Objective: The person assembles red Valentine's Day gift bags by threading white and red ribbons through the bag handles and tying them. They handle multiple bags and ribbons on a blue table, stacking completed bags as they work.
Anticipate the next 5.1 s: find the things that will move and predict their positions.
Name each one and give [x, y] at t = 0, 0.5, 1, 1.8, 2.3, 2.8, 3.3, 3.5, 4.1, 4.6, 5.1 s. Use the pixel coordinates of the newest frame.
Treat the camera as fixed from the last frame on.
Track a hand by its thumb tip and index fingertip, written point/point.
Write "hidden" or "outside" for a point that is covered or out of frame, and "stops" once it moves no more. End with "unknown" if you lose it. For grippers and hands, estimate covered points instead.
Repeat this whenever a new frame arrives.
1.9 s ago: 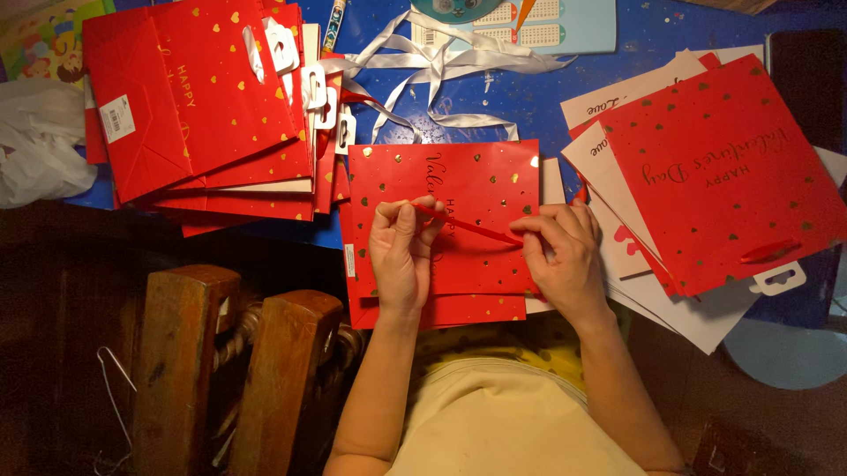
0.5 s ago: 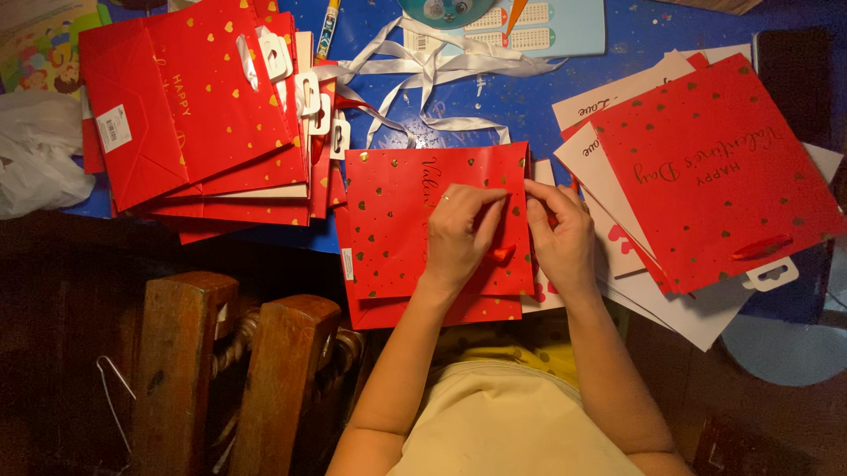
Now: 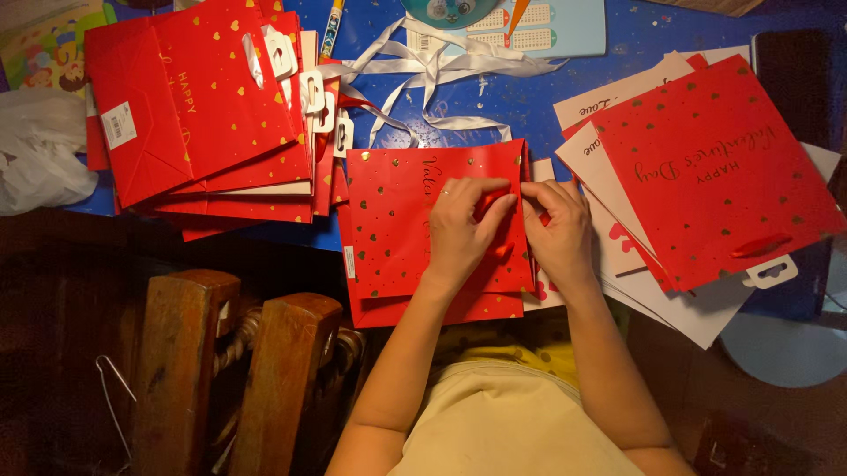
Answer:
red Valentine's gift bag with hearts: [430, 222] [435, 223] [436, 224] [437, 225] [436, 225] [432, 224] [428, 225] [424, 224] [439, 223] [456, 218] [459, 222]
red ribbon handle: [498, 225] [497, 231] [520, 213] [526, 213] [529, 220] [515, 233] [520, 235] [509, 218] hidden hidden hidden
left hand: [510, 197]/[502, 181] [493, 189]/[505, 175] [498, 192]/[510, 181] [544, 228]/[510, 179] [511, 215]/[502, 179] [491, 221]/[496, 186] [484, 221]/[489, 199] [481, 218]/[484, 199] [511, 249]/[516, 224] [507, 262]/[521, 246] [515, 266]/[531, 255]
right hand: [521, 200]/[521, 188] [535, 190]/[537, 186] [599, 184]/[589, 180] [583, 192]/[587, 168] [560, 194]/[551, 178] [523, 216]/[509, 216] [559, 222]/[529, 214] [542, 232]/[522, 194] [537, 277]/[538, 193] [509, 300]/[522, 281] [543, 263]/[547, 244]

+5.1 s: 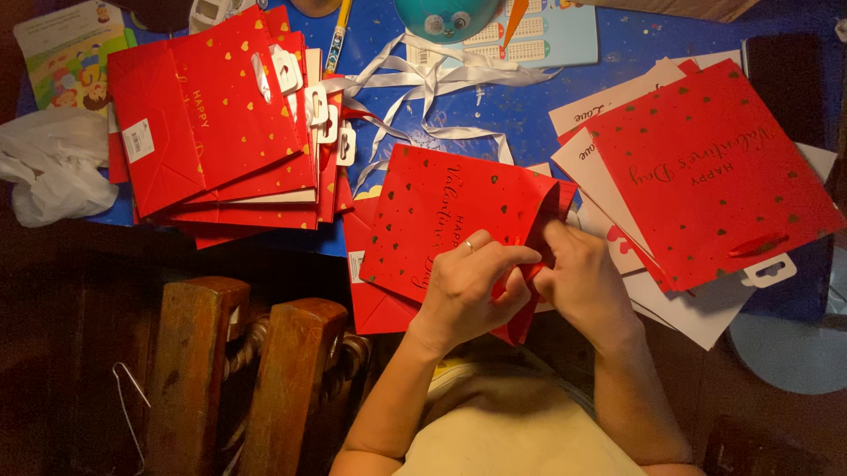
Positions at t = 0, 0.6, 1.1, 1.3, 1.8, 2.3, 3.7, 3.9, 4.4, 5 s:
red Valentine's gift bag with hearts: [457, 225] [459, 224] [448, 218] [453, 214] [517, 204] [694, 173] stops
brown cardboard box: [675, 8] [675, 8] [675, 8] [675, 8] [675, 8] [675, 8] outside [749, 2] outside outside
bunch of red and white ribbons: hidden hidden hidden hidden hidden hidden outside outside [656, 2] [647, 13]
left hand: [515, 269]/[530, 257] [516, 271]/[529, 253] [478, 257]/[482, 232] [482, 257]/[482, 229] [526, 256]/[532, 237] [633, 291]/[669, 275] [580, 45]/[599, 8] [583, 97]/[596, 58] [586, 90]/[597, 75] [587, 96]/[602, 70]
right hand: [545, 266]/[548, 248] [523, 265]/[513, 253] [529, 274]/[531, 227] [528, 288]/[569, 191] [582, 258]/[599, 214] [667, 284]/[697, 246] [624, 84]/[622, 45] [621, 104]/[617, 73] [620, 38]/[590, 39] [625, 44]/[634, 36]

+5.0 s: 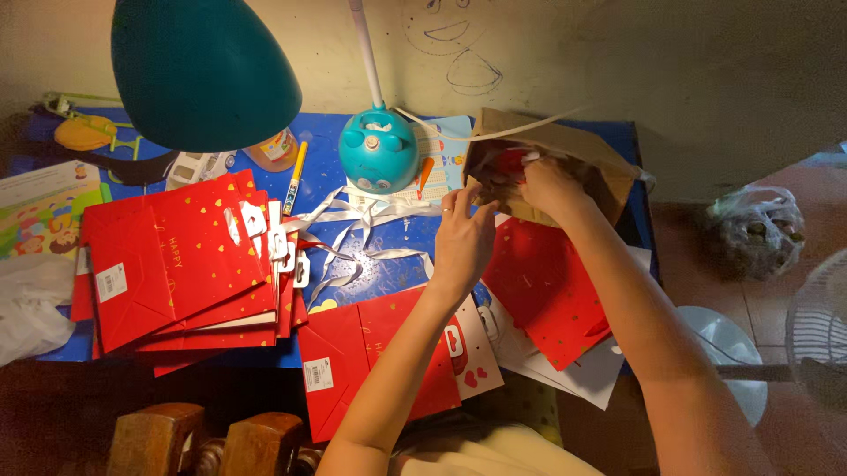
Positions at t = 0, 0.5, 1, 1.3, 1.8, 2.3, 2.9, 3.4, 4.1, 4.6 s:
red gift bag with white hang tag and barcode: [373, 361] [373, 361] [373, 361] [373, 361] [373, 361] [375, 359] [366, 354] [366, 342] stops
brown cardboard box: [556, 169] [544, 171] [538, 152] stops
bunch of red and white ribbons: [519, 161] [592, 174] [459, 271] [420, 279] [427, 278] [452, 227] [500, 232] [539, 259] stops
teal desk lamp: [379, 151] [379, 151] [379, 151] [386, 146] [394, 144] [390, 174] [390, 174] [390, 174] [390, 174] hidden
single red satin ribbon: hidden hidden hidden hidden hidden hidden [449, 219] [445, 211] [453, 229] [448, 290]
left hand: [488, 218]/[495, 201] [491, 219]/[500, 199] [437, 203]/[424, 166] [400, 162]/[343, 98] [418, 148]/[351, 98] [488, 373]/[431, 311] [436, 366]/[422, 343] [422, 335]/[422, 337] [425, 333]/[427, 334] [423, 343]/[432, 333]
right hand: [511, 179]/[516, 172] [639, 185]/[640, 191] [468, 250]/[479, 262] [414, 253]/[427, 256] [435, 258]/[444, 261] [477, 229]/[506, 228] [532, 262]/[536, 249] [431, 243]/[436, 241] [457, 225]/[457, 220] [448, 347]/[444, 336]

